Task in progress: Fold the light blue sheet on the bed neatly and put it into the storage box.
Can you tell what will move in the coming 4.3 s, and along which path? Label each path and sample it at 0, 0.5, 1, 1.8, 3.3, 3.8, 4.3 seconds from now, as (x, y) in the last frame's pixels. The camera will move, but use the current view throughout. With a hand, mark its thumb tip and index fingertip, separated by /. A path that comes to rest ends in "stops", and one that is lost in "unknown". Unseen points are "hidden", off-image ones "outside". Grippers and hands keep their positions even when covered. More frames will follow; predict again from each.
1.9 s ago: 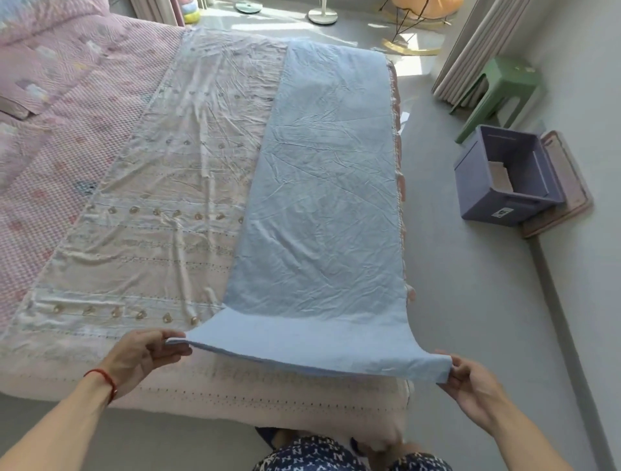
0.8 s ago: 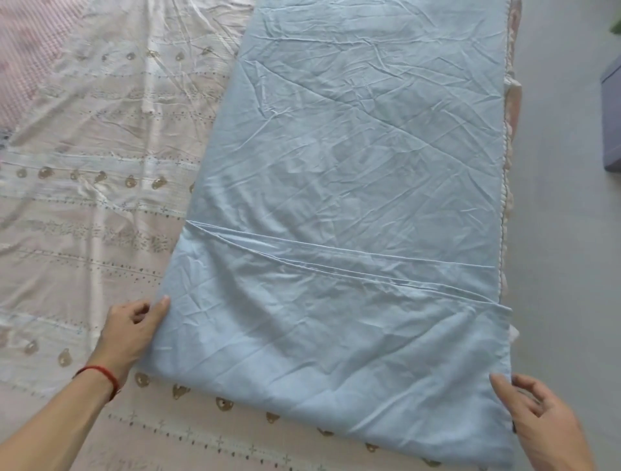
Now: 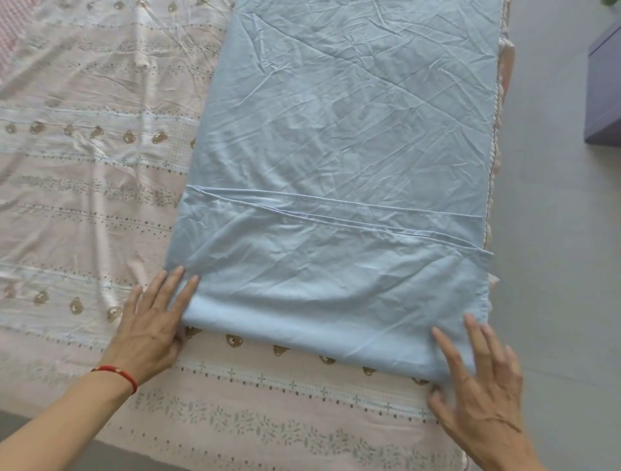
light blue sheet: (349, 155) (356, 106) (365, 27) (369, 51) (368, 49) stops
left hand: (169, 340)/(190, 281) (137, 274)/(148, 250) (158, 49)/(166, 63) (225, 88)/(224, 102) (223, 90)/(214, 96) (318, 86)/(285, 76) (329, 99)/(296, 89)
right hand: (441, 393)/(444, 331) (498, 332)/(498, 318) (555, 95)/(545, 113) (478, 114)/(482, 133) (395, 99)/(388, 66) (393, 103)/(387, 73) (391, 113)/(381, 84)

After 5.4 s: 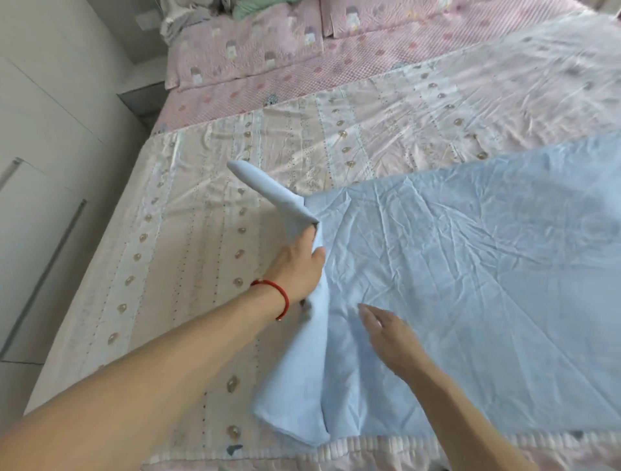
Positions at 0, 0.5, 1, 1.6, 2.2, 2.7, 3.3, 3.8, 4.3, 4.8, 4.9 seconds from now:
light blue sheet: (456, 296) (519, 291) (512, 293) (468, 270) (468, 270) (444, 282) (493, 290) (595, 277) (613, 285) (604, 282) (600, 283)
left hand: (320, 244)/(316, 224) (387, 394)/(377, 351) (362, 383)/(329, 346) (345, 225)/(330, 208) (335, 202)/(319, 187) (339, 233)/(309, 222) (349, 271)/(322, 275) (554, 181)/(538, 187) (508, 302)/(469, 280) (503, 322)/(484, 312) (507, 319)/(485, 303)
right hand: (361, 309)/(355, 311) (461, 351)/(469, 364) (472, 366)/(484, 373) (386, 218)/(389, 196) (394, 212)/(403, 187) (392, 212)/(402, 188) (465, 312)/(458, 277) (565, 253)/(532, 261) outside (596, 276)/(609, 237) (580, 283)/(580, 254)

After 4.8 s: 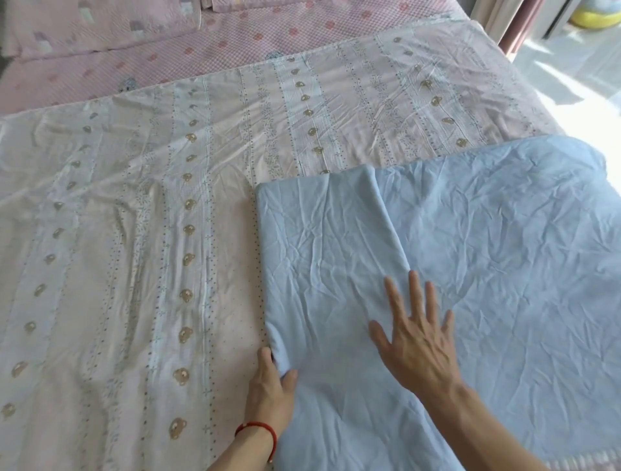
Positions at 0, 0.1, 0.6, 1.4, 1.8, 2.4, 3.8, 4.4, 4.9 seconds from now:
light blue sheet: (441, 296) (439, 297) (427, 290) (438, 307) (463, 299) outside outside outside outside
left hand: (292, 372)/(277, 361) (295, 370)/(277, 352) (278, 218)/(288, 203) (258, 233)/(296, 204) (270, 217)/(295, 214) unknown
right hand: (374, 324)/(395, 280) (366, 328)/(381, 292) (359, 215)/(371, 189) (256, 386)/(259, 340) (280, 462)/(299, 449) unknown

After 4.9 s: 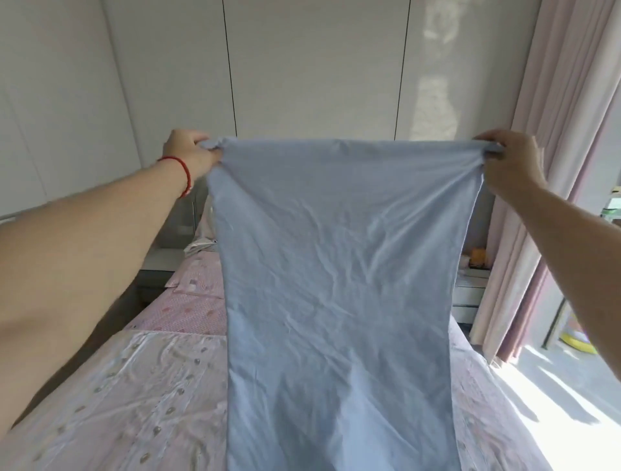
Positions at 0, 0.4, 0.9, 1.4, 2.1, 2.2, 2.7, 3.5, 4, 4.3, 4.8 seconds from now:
light blue sheet: (342, 320) (338, 311) outside outside outside outside outside (333, 458) (336, 437) (338, 428) outside
left hand: (219, 157)/(212, 157) (222, 278)/(224, 264) outside outside outside outside/(295, 455) (304, 413)/(303, 395) (291, 364)/(285, 355) (316, 386)/(313, 371) stops
right hand: (497, 161)/(472, 147) (510, 285)/(483, 269) outside outside outside outside/(379, 466) (368, 434)/(375, 414) (360, 411)/(373, 397) (358, 408)/(371, 392) (362, 383)/(372, 368) (363, 393)/(364, 379)

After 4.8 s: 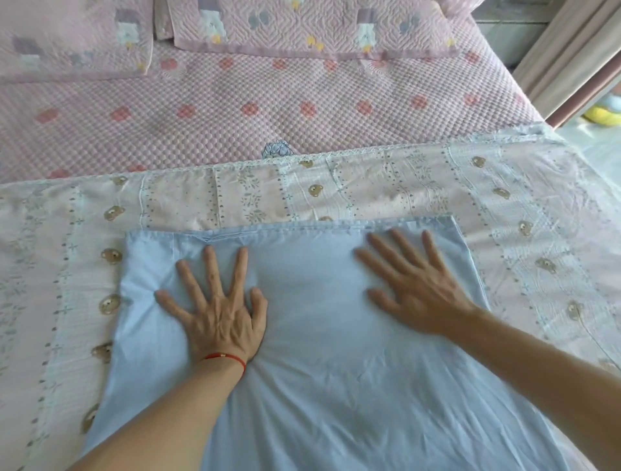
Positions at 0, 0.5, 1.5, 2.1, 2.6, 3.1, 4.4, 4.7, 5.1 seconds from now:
light blue sheet: (309, 369) (309, 369) (309, 369) outside outside hidden outside outside hidden
left hand: (253, 293)/(239, 253) (252, 287)/(238, 250) outside outside unknown
right hand: (372, 283)/(368, 245) (391, 375)/(399, 322) outside outside outside unknown

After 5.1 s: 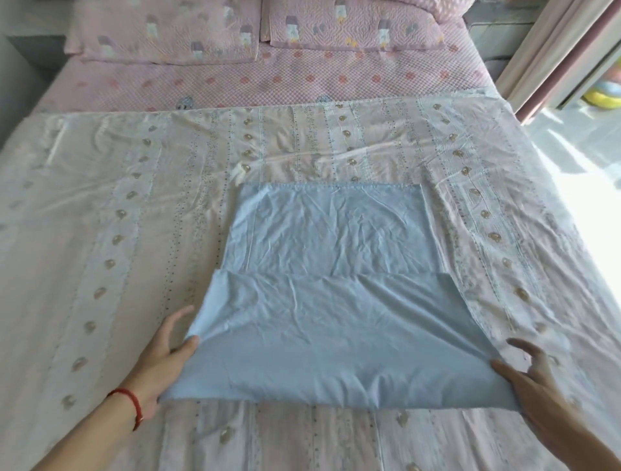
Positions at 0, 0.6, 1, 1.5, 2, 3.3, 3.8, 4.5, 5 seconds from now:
light blue sheet: (335, 296) (336, 289) (330, 275) (329, 277) (332, 275) (274, 272) (267, 312) outside hidden
left hand: (201, 336)/(200, 312) (187, 277)/(193, 289) (236, 245)/(232, 260) (225, 253)/(214, 257) (351, 245)/(347, 223) (230, 274)/(216, 271) (210, 307)/(205, 309) unknown
right hand: (490, 367)/(500, 349) (493, 276)/(485, 284) (423, 232)/(426, 240) (422, 248)/(434, 253) (431, 272)/(425, 271) (280, 278)/(293, 251) (304, 299)/(301, 285) unknown

